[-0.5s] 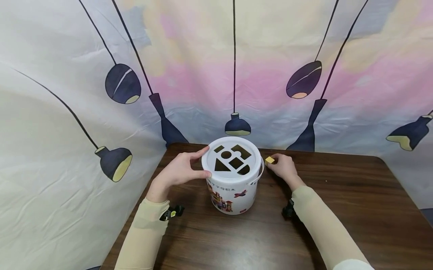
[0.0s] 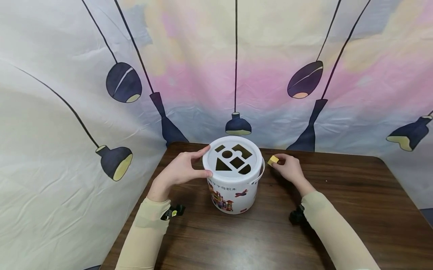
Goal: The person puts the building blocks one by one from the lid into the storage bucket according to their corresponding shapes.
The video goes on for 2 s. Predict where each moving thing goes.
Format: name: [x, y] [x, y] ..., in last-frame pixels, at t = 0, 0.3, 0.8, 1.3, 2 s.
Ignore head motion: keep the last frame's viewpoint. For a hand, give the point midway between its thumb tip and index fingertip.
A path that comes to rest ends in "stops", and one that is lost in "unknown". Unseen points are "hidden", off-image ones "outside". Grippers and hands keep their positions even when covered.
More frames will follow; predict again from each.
yellow cube block: [273, 160] [279, 154] [272, 146] [249, 152] [238, 161]
right hand: [270, 160] [275, 153] [269, 145] [245, 150] [232, 160]

